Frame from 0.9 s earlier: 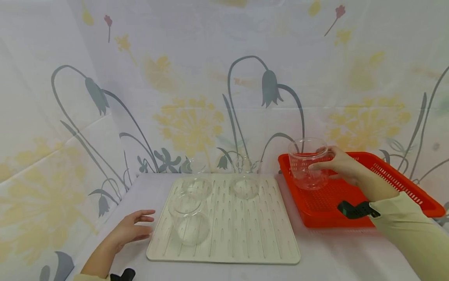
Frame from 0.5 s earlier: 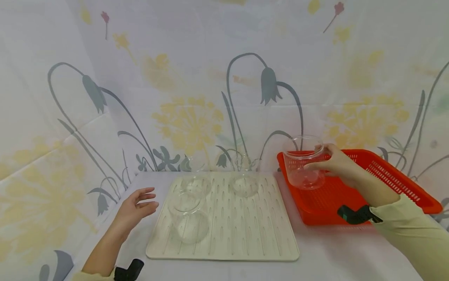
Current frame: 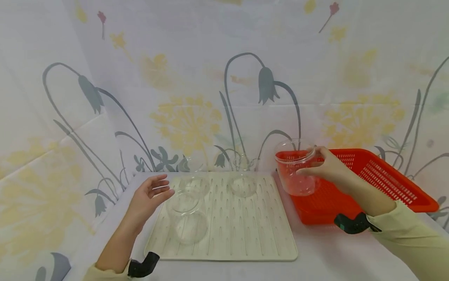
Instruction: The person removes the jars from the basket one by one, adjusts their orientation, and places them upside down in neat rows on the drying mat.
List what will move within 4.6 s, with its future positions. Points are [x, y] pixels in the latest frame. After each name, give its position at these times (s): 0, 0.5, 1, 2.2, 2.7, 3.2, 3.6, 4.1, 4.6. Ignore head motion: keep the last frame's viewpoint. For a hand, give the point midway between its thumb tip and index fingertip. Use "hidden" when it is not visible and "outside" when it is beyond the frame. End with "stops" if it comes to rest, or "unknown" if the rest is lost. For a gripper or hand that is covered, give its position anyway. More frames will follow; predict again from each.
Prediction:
clear plastic jar: [297, 167] [285, 177] [278, 183] [271, 197] [269, 188] [268, 190] [272, 190] [271, 188] [265, 193]
left hand: [173, 183] [198, 177] [231, 175] [255, 188] [247, 188] [251, 199] [252, 198] [240, 190] [230, 185]
right hand: [304, 162] [290, 169] [281, 177] [276, 192] [291, 186] [289, 184] [287, 185] [279, 183] [271, 190]

